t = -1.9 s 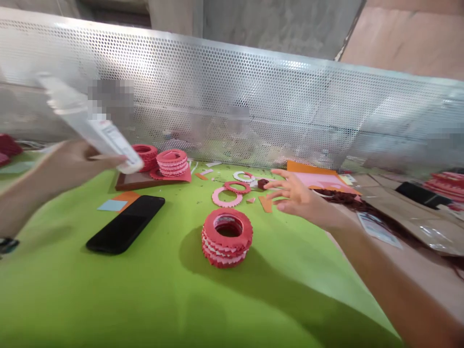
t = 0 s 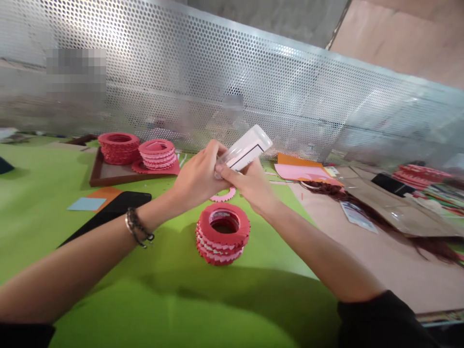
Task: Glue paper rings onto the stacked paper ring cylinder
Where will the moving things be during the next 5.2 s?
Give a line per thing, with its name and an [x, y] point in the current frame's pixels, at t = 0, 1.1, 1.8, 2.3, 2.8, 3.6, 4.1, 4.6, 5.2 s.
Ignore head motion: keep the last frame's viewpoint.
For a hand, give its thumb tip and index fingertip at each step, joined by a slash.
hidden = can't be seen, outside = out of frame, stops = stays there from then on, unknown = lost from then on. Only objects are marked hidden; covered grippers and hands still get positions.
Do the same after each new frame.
clear plastic glue bottle: [244, 152] [241, 179] [238, 179] [247, 180] [258, 182] [275, 191] [284, 197] [287, 205] [272, 200]
left hand: [230, 178]/[225, 160] [208, 222]/[204, 208] [209, 228]/[210, 208] [210, 228]/[209, 208] [211, 228]/[210, 207] [211, 227]/[211, 207] [210, 227]/[210, 207] [211, 227]/[209, 208] [213, 226]/[209, 206]
right hand: [210, 164]/[226, 153] [230, 177]/[234, 178] [222, 178]/[227, 189] [233, 177]/[237, 188] [242, 179]/[249, 193] [257, 188]/[259, 201] [264, 194]/[267, 207] [264, 203]/[270, 216] [259, 195]/[259, 208]

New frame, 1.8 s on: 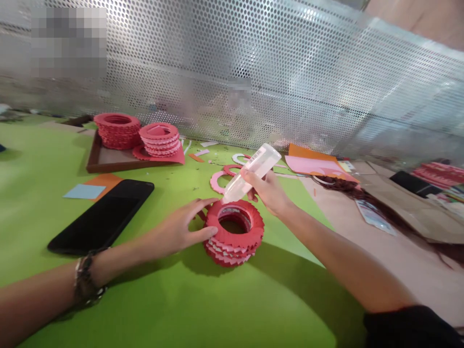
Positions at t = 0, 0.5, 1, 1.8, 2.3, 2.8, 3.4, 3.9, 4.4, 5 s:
clear plastic glue bottle: [252, 173] [262, 174] [275, 177] [295, 189] [305, 198] [310, 208] [294, 202] [291, 202] [292, 196] [292, 188]
left hand: [218, 226]/[218, 201] [220, 226]/[217, 201] [220, 226]/[218, 201] [221, 226]/[219, 201] [219, 225]/[218, 201] [221, 225]/[216, 202] [223, 224]/[217, 200] [224, 229]/[217, 201] stops
right hand: [235, 171]/[239, 183] [248, 170]/[250, 183] [259, 174]/[264, 189] [276, 186]/[275, 199] [285, 193]/[284, 207] [287, 205]/[290, 218] [283, 196]/[277, 208] [277, 201]/[274, 214] [280, 194]/[276, 204] [280, 187]/[277, 196]

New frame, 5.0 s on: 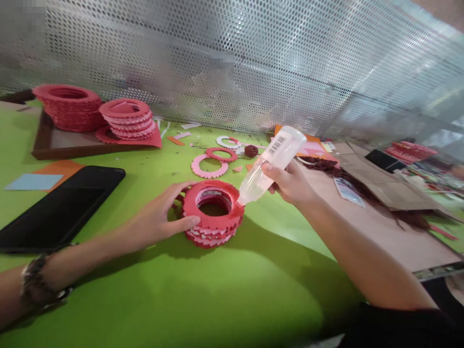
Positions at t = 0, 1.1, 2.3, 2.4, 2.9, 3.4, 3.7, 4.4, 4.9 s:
red and pink stacked paper ring cylinder: [212, 213] [213, 212] [217, 214] [217, 214] [218, 214] [217, 214] [217, 214] [219, 213] [224, 211]
clear plastic glue bottle: [272, 165] [281, 144] [213, 155] [215, 154] [220, 150] [230, 147] [236, 147] [259, 142] [265, 147]
left hand: [206, 212]/[199, 185] [202, 212]/[198, 184] [203, 212]/[201, 187] [203, 212]/[200, 187] [204, 213]/[201, 184] [204, 212]/[200, 185] [203, 212]/[201, 184] [204, 201]/[207, 171] [215, 220]/[192, 179]
right hand: [259, 164]/[259, 175] [271, 135]/[267, 149] [199, 157]/[204, 166] [200, 156]/[204, 165] [208, 152]/[212, 160] [217, 148]/[221, 157] [224, 145]/[225, 153] [256, 132]/[250, 145] [257, 141]/[257, 153]

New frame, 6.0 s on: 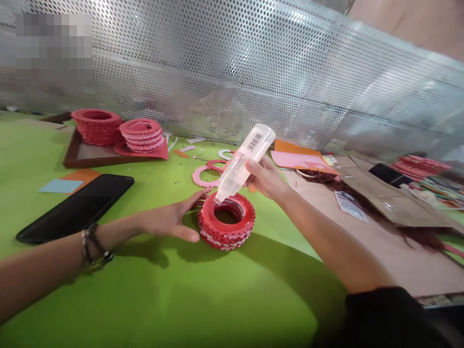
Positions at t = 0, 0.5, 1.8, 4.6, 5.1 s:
clear plastic glue bottle: [246, 161] [232, 170] [243, 162] hidden outside
left hand: [204, 241]/[217, 191] [218, 241]/[222, 192] [221, 242]/[220, 194] unknown
right hand: [244, 161]/[235, 167] [226, 172]/[213, 176] [236, 159]/[235, 166] [225, 172]/[225, 166] [221, 190]/[213, 184]

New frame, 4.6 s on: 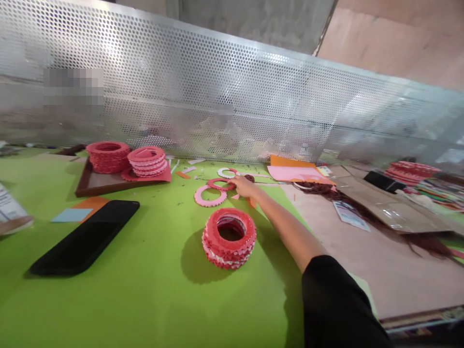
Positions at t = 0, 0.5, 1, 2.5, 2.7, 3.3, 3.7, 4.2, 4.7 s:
pink scalloped paper ring: [210, 195] [211, 195] [213, 198] [224, 213] [231, 220] [233, 222] [233, 223] [231, 217] [227, 216]
right hand: [226, 190]/[225, 184] [223, 208]/[215, 203] [221, 206]/[218, 206] [246, 231]/[238, 232] [252, 238]/[243, 240] [249, 243]/[242, 242] [248, 242]/[241, 244] [241, 253]/[235, 235] [236, 257]/[229, 241]

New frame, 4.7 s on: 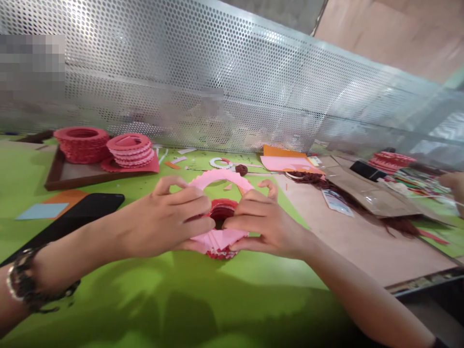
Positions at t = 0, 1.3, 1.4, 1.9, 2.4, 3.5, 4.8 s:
pink scalloped paper ring: [221, 209] [221, 199] [221, 197] [212, 198] [216, 200] [216, 205] [223, 208]
left hand: [207, 224]/[197, 229] [216, 233]/[203, 225] [214, 237]/[207, 223] [213, 236]/[201, 224] [212, 231]/[206, 228] [222, 242]/[200, 232] [216, 243]/[197, 231]
right hand: [231, 251]/[222, 233] [229, 230]/[224, 226] [233, 233]/[223, 226] [221, 228]/[216, 221] [217, 241]/[216, 221] [220, 242]/[217, 223] [223, 250]/[218, 225]

